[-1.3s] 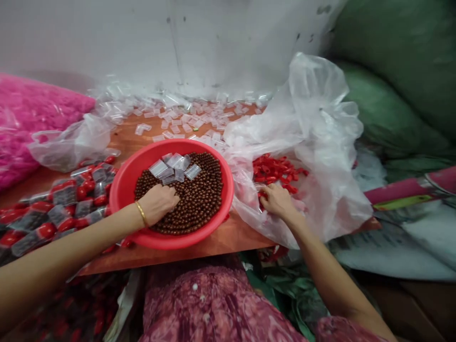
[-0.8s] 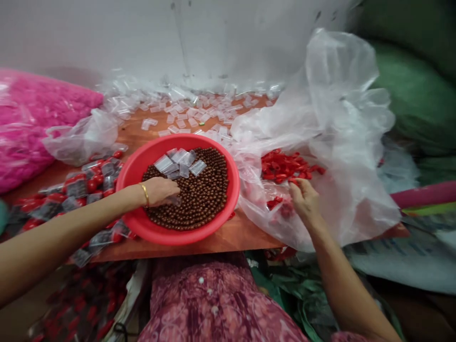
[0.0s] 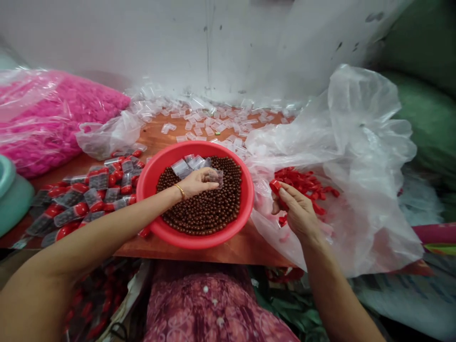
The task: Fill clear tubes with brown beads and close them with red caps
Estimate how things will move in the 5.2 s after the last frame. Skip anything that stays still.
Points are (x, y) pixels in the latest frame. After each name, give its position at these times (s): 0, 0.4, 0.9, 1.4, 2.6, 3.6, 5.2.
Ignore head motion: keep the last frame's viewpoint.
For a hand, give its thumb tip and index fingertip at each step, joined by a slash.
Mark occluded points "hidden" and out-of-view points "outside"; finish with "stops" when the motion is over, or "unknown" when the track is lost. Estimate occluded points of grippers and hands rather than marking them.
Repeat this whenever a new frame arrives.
clear plastic tube: (216, 178) (215, 187) (216, 192) (211, 176) (208, 174) (206, 176) (213, 203)
red cap: (275, 186) (232, 175) (236, 167) (241, 171) (223, 168) (224, 171) (218, 203)
left hand: (222, 188)/(218, 179) (221, 198)/(221, 189) (208, 201)/(212, 201) (218, 188)/(219, 177) (219, 184)/(216, 178) (219, 184)/(217, 178) (222, 214)/(217, 211)
right hand: (279, 189)/(271, 186) (232, 180)/(228, 175) (230, 170)/(230, 170) (239, 164)/(235, 172) (221, 168)/(223, 173) (224, 170)/(221, 170) (213, 176)/(203, 160)

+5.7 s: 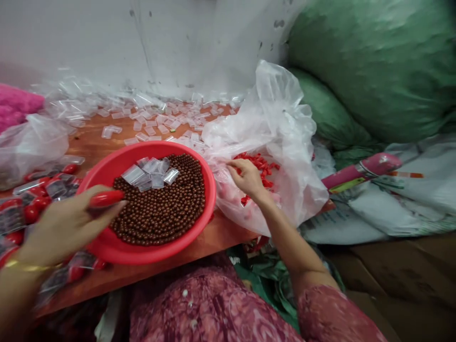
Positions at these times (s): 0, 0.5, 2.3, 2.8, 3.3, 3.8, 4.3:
red cap: hidden hidden (195, 173) (177, 183) (181, 168) (168, 179) (176, 188)
right hand: (228, 167)/(223, 166) (241, 175)/(239, 173) (189, 177)/(188, 172) (170, 196)/(174, 188) (171, 176)/(179, 178) (170, 182)/(162, 175) (171, 188)/(171, 190)

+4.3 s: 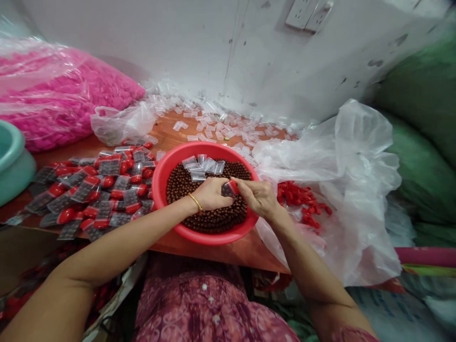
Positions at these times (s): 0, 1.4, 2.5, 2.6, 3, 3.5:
red cap: hidden hidden (285, 199) (284, 198) (262, 185) (237, 178)
left hand: (230, 201)/(227, 199) (147, 179)/(146, 175) (226, 193)/(225, 193) (226, 190)/(228, 188) (235, 193)/(233, 183) (239, 191)/(232, 190)
right hand: (235, 185)/(228, 188) (285, 211)/(284, 210) (283, 206)/(281, 195) (282, 206)/(278, 198) (265, 188)/(255, 182) (240, 185)/(231, 175)

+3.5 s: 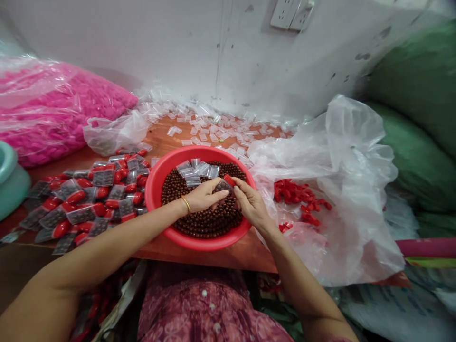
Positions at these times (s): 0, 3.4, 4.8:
clear plastic tube: (222, 187) (144, 192) hidden
red cap: (229, 181) (147, 181) hidden
left hand: (232, 194)/(226, 193) (159, 190)/(150, 170) (205, 196)/(204, 200)
right hand: (233, 188)/(224, 178) (285, 195)/(284, 194) (285, 211)/(278, 211)

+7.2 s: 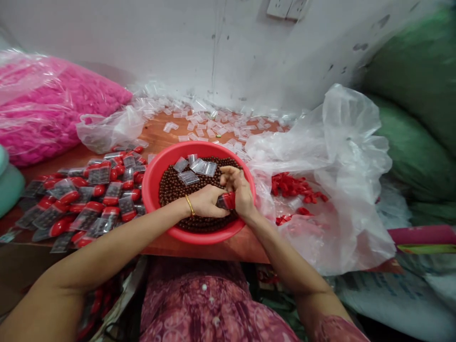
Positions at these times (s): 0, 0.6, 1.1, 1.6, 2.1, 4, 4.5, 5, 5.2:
clear plastic tube: (222, 201) (202, 191) hidden hidden hidden hidden hidden hidden hidden
red cap: (229, 200) (207, 186) hidden hidden hidden hidden hidden hidden hidden
clear plastic tube: hidden hidden hidden (185, 163) (185, 166) (221, 185) (222, 189) (218, 182) (216, 182)
red cap: hidden hidden hidden (291, 193) (276, 203) (241, 171) (229, 175) (223, 174) (221, 175)
left hand: (227, 212)/(220, 209) (207, 192)/(200, 189) (137, 198)/(132, 188) (186, 172)/(192, 173) (180, 177)/(184, 178) (231, 196)/(224, 189) (220, 198)/(223, 195) (227, 194)/(226, 184) (221, 191)/(221, 184)
right hand: (239, 172)/(219, 169) (258, 166)/(238, 161) (301, 210)/(302, 210) (281, 190)/(285, 188) (268, 202)/(272, 199) (240, 174)/(233, 173) (222, 181)/(222, 181) (227, 174)/(218, 172) (224, 181)/(215, 170)

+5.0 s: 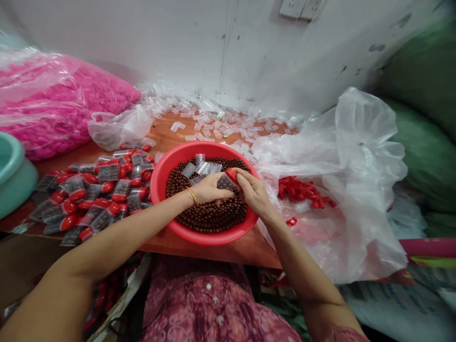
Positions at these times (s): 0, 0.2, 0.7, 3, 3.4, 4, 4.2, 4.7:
red cap: (232, 175) (230, 176) (234, 184) hidden hidden hidden hidden hidden
red cap: hidden hidden hidden hidden hidden hidden (305, 192) (297, 180)
left hand: (235, 196)/(234, 185) (228, 192)/(229, 185) (230, 198)/(227, 193) unknown
right hand: (236, 175)/(226, 173) (233, 182)/(224, 171) (249, 166)/(230, 175) (319, 200)/(320, 192) (296, 201)/(291, 192) (289, 193)/(286, 187) (299, 189)/(298, 188) (282, 175)/(282, 177)

